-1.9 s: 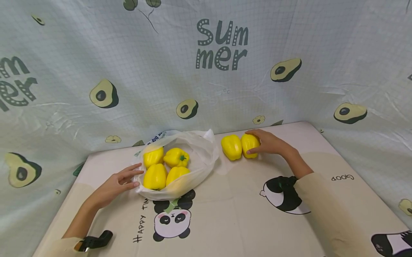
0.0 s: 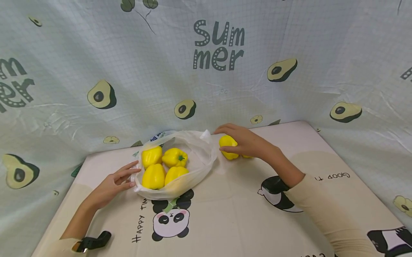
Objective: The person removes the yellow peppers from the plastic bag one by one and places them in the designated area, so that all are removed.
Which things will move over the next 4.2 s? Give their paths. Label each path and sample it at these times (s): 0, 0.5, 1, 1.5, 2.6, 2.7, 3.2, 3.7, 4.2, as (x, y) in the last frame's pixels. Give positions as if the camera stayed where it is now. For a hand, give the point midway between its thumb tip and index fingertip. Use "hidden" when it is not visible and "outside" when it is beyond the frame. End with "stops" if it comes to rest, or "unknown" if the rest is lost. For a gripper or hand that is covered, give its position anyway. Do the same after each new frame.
right hand: (214, 142) (204, 146) (194, 148) (188, 148) (174, 159) (172, 158) (169, 158) (172, 159) (174, 158)

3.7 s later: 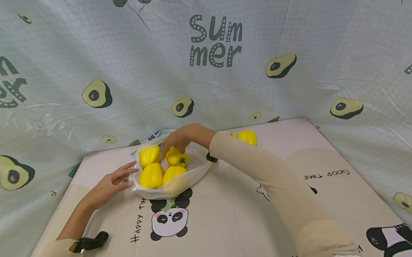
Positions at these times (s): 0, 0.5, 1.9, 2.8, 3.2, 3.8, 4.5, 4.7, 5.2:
yellow bell pepper: (177, 157) (179, 158) (173, 147) (182, 149) (189, 149) (193, 152) (196, 155) (199, 155) (204, 153)
right hand: (169, 157) (172, 157) (167, 152) (175, 154) (184, 152) (188, 154) (191, 158) (193, 158) (198, 156)

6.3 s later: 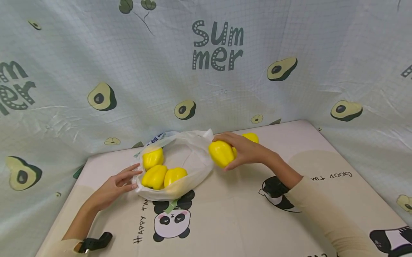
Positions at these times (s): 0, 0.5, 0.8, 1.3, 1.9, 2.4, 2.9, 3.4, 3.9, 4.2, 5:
yellow bell pepper: (222, 154) (228, 153) (230, 152) (235, 150) (240, 150) (244, 148) (250, 144) (254, 142) (260, 141) (262, 140) (268, 137)
right hand: (215, 156) (222, 155) (226, 154) (230, 152) (234, 152) (238, 150) (245, 146) (248, 144) (254, 142) (256, 139) (262, 136)

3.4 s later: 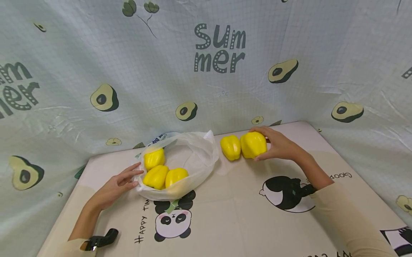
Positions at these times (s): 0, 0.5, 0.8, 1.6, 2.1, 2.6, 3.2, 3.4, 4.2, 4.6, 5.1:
yellow bell pepper: (255, 144) (261, 143) (263, 142) (268, 138) (272, 136) (272, 138) (271, 141) (271, 142) (269, 145) stops
right hand: (249, 146) (254, 144) (257, 141) (263, 138) (267, 135) (267, 136) (266, 139) (266, 141) (265, 142) (264, 142) (262, 137)

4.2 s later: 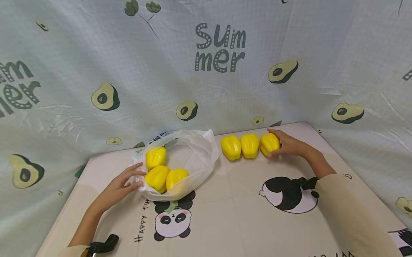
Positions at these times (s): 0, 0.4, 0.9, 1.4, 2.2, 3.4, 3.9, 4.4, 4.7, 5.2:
yellow bell pepper: (157, 178) (157, 178) (157, 178) (157, 178) (157, 178) (157, 178) (157, 178) (156, 179) (156, 178) (158, 169)
right hand: (265, 142) (265, 142) (262, 137) (247, 136) (212, 151) (155, 172) (151, 177) (150, 180) (151, 180) (150, 172)

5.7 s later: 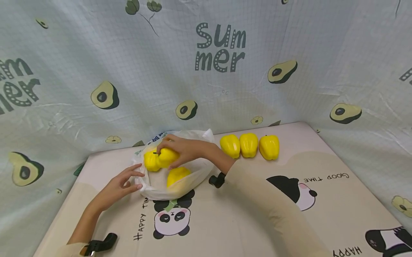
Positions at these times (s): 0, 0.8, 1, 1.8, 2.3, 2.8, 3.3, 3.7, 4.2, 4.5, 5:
yellow bell pepper: (167, 157) (177, 157) (177, 156) (185, 155) (188, 153) (191, 153) (199, 152) (205, 153) (210, 153) (213, 154) (220, 155)
right hand: (161, 161) (171, 159) (172, 159) (181, 154) (184, 153) (188, 153) (195, 152) (202, 153) (207, 153) (210, 154) (217, 154)

